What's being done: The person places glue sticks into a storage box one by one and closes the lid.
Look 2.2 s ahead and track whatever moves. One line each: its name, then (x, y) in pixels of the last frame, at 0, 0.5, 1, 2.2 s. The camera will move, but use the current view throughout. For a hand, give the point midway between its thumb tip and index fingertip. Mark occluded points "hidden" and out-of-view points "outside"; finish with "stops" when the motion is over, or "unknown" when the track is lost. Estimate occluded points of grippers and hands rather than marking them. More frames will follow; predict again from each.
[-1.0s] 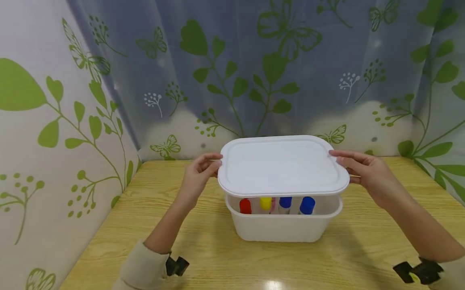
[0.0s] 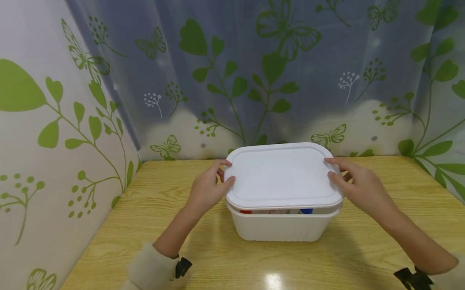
white plastic box lid: (283, 176) (283, 182) (282, 184) (283, 188)
left hand: (233, 170) (234, 174) (234, 176) (234, 180)
right hand: (322, 166) (319, 171) (317, 172) (317, 174)

